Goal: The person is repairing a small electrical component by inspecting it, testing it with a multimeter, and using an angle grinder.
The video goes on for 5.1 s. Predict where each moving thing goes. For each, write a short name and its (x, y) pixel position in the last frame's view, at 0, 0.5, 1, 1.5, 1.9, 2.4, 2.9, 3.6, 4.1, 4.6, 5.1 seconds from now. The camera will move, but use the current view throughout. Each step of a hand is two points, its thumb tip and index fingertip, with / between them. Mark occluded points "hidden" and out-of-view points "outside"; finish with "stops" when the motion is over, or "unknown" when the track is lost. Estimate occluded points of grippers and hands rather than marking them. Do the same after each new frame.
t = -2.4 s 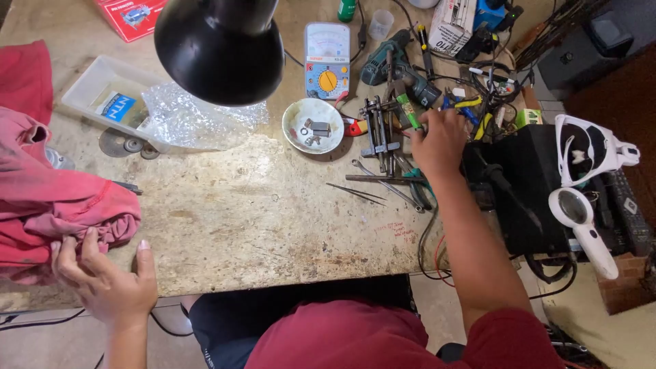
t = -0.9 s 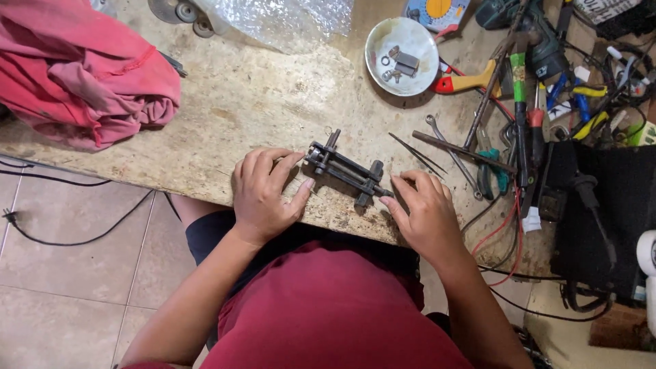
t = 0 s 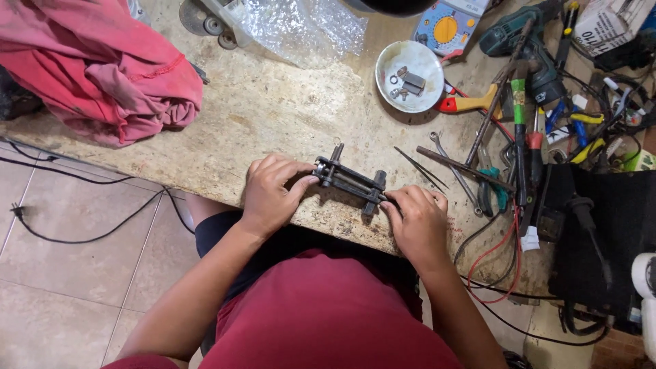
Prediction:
black bearing puller: (350, 181) (350, 153) (345, 151) (347, 152) (353, 154) (357, 141) (350, 137) (354, 151) (348, 161) (337, 168) (342, 167)
metal hex key: hidden hidden hidden hidden hidden hidden (404, 153) (359, 117) (368, 143) (352, 168) (355, 185)
small silver motor part: (321, 168) hidden hidden hidden hidden hidden (318, 137) hidden hidden hidden hidden
left hand: (315, 179)/(313, 169) (326, 138)/(320, 130) (321, 130)/(320, 126) (327, 149)/(323, 118) (321, 150)/(326, 121) (321, 150)/(321, 123) (320, 152)/(312, 127) (328, 166)/(330, 149) (320, 173)/(330, 165) (325, 190)/(323, 165) (322, 186)/(321, 161)
right hand: (382, 205)/(387, 197) (394, 173)/(393, 167) (426, 325)/(440, 329) (501, 175)/(503, 171) (505, 168)/(507, 179) (513, 146)/(517, 150) (438, 141)/(411, 144) (359, 101)/(364, 93) (360, 152)/(368, 143) (345, 173)/(355, 167) (344, 180)/(346, 176)

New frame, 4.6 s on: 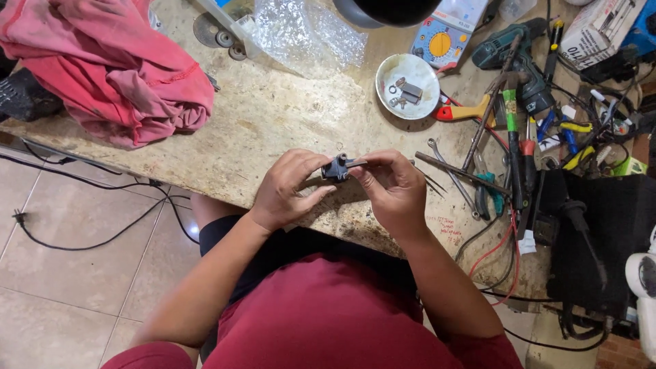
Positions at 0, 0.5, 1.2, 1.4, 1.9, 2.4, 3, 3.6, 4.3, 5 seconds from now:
black bearing puller: (343, 169) (346, 170) (340, 171) (340, 170) (346, 168) (347, 171) (343, 170) (342, 169) (347, 170) (361, 163)
metal hex key: (361, 163) (365, 178) (367, 171) (369, 173) (372, 178) (376, 180) (367, 174) (358, 176) (363, 166) (363, 171)
left hand: (334, 186)/(333, 161) (331, 182)/(331, 158) (321, 182)/(327, 157) (322, 179)/(327, 159) (324, 180)/(328, 158) (322, 183)/(328, 163) (322, 182)/(326, 160) (323, 183)/(327, 161) (324, 183)/(329, 160) (321, 179)/(329, 164)
right hand: (355, 167)/(364, 162) (354, 173)/(355, 169) (341, 177)/(364, 168) (341, 179)/(359, 175) (353, 172)/(347, 165) (357, 179)/(354, 174) (352, 178)/(349, 173) (356, 178)/(347, 170) (352, 185)/(351, 174) (345, 186)/(360, 179)

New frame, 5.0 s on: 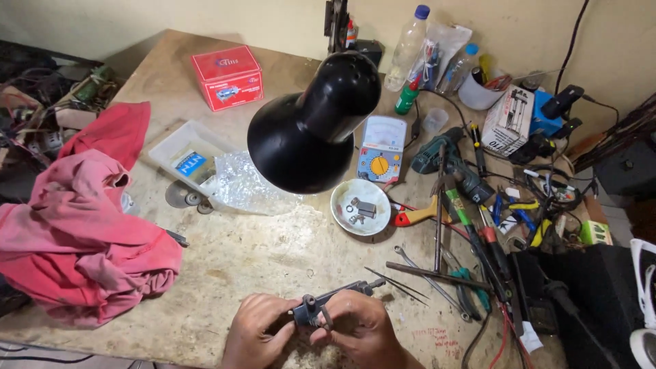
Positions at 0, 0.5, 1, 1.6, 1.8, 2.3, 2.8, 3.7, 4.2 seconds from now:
black bearing puller: (328, 300) (337, 292) (345, 284) (318, 298) (312, 295) (312, 296) (312, 299) (312, 304) (305, 309)
metal hex key: (326, 317) hidden hidden (343, 287) (324, 277) (311, 272) (322, 280) (324, 285) (317, 292)

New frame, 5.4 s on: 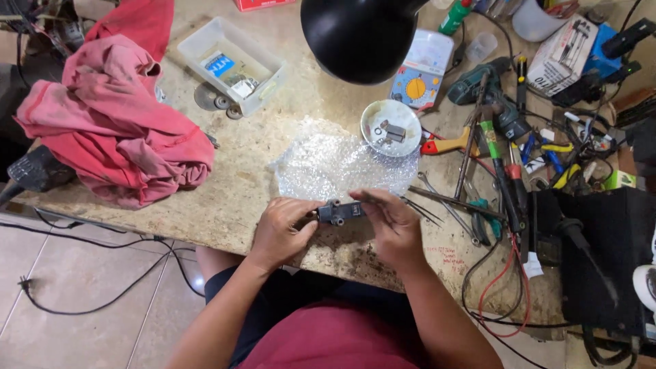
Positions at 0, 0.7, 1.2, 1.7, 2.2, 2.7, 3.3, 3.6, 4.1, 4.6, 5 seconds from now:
metal hex key: (375, 206) hidden hidden hidden hidden hidden hidden hidden (384, 231) stops
clear bubble wrap sheet: (343, 166) (343, 166) (343, 166) (343, 166) (343, 166) (335, 155) (231, 196) (117, 256) hidden hidden hidden
small silver motor part: hidden hidden hidden (316, 215) (382, 131) hidden hidden hidden hidden hidden hidden
left hand: (317, 224)/(323, 204) (316, 224)/(322, 202) (317, 217)/(318, 204) (316, 209)/(316, 200) (381, 129)/(378, 117) (330, 166)/(323, 159) (252, 201)/(229, 200) (138, 285)/(104, 264) (166, 239)/(171, 256) (166, 230)/(155, 238) (141, 224)/(97, 230)
right hand: (362, 204)/(355, 194) (353, 232)/(360, 201) (345, 216)/(340, 198) (350, 218)/(345, 201) (353, 222)/(351, 204) (360, 225)/(363, 193) (375, 219)/(379, 188) (378, 216)/(386, 181) (376, 220)/(388, 181) (365, 211)/(378, 172) (265, 125)/(263, 104)

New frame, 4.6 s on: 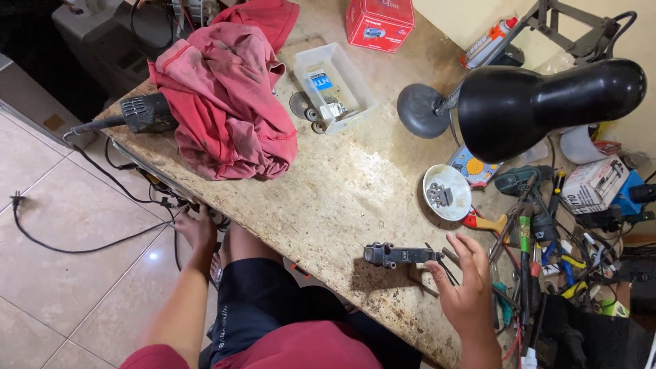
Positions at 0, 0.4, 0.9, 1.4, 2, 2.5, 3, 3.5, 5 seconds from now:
clear plastic tub with blue NTN packet: (333, 87) (333, 87) (370, 83) stops
thin grey cutting disc: (302, 105) (302, 105) (302, 105) (301, 110) (321, 125) (323, 137) (338, 145) (338, 145) (331, 159)
left hand: (202, 205)/(187, 208) (225, 201)/(191, 193) (266, 177)/(234, 157) (265, 178)/(236, 157) (265, 177)/(236, 157) (265, 178)/(237, 158) (268, 183)/(242, 161) (272, 182)/(247, 162) (265, 181)/(243, 162)
right hand: (431, 265)/(449, 235) (357, 155)/(361, 136) (363, 121)/(375, 107) (299, 123)/(304, 104) (320, 137)/(330, 113) (324, 153)/(329, 130) (378, 162)/(382, 134) (416, 194)/(425, 161) (335, 178)/(328, 150)

